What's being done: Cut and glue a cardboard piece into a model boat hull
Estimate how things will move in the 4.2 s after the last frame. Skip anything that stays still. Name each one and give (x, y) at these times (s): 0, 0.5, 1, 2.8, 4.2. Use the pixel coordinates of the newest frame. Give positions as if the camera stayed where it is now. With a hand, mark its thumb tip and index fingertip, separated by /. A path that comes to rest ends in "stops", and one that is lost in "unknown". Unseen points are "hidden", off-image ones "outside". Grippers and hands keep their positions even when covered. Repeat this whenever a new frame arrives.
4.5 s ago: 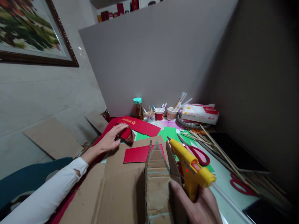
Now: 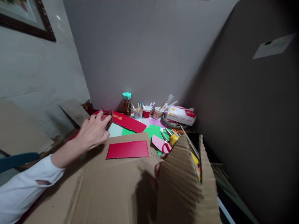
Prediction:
cardboard boat hull: hidden hidden (145, 191) outside (128, 219)
yellow hot glue gun: hidden hidden (184, 171) hidden (177, 181)
small red-brown model boat: (105, 118) hidden hidden (105, 128) (105, 128)
left hand: (107, 131)/(111, 119) (115, 131)/(117, 122) (114, 131)/(119, 122) (136, 182)/(143, 179) (136, 174)/(138, 165)

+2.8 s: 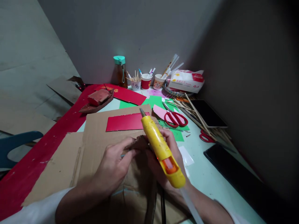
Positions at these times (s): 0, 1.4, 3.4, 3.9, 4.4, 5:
cardboard boat hull: (135, 184) (131, 177) (135, 219) outside hidden hidden
yellow hot glue gun: hidden (183, 141) (195, 188) (226, 196) (190, 157) (146, 146)
left hand: (138, 147)/(144, 144) (137, 139)/(138, 132) (124, 223)/(127, 209) unknown

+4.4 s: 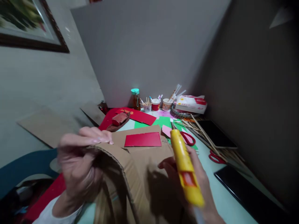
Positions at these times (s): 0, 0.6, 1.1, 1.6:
cardboard boat hull: (117, 187) (108, 189) (140, 206) outside
yellow hot glue gun: (185, 167) (156, 160) stops
left hand: (96, 149)/(84, 151) (107, 142)/(104, 145) unknown
right hand: (166, 165)/(172, 145) (166, 167)/(159, 155) (161, 191)/(151, 171) (176, 202)/(158, 180)

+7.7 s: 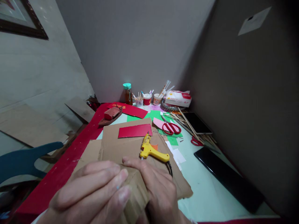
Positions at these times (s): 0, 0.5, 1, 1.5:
cardboard boat hull: (132, 198) (126, 183) (141, 163) (128, 152)
yellow hot glue gun: (150, 150) (150, 150) (148, 146) (147, 144)
right hand: (133, 193)/(125, 169) (140, 163)/(135, 167) (144, 144)/(139, 144) (151, 144)/(155, 146)

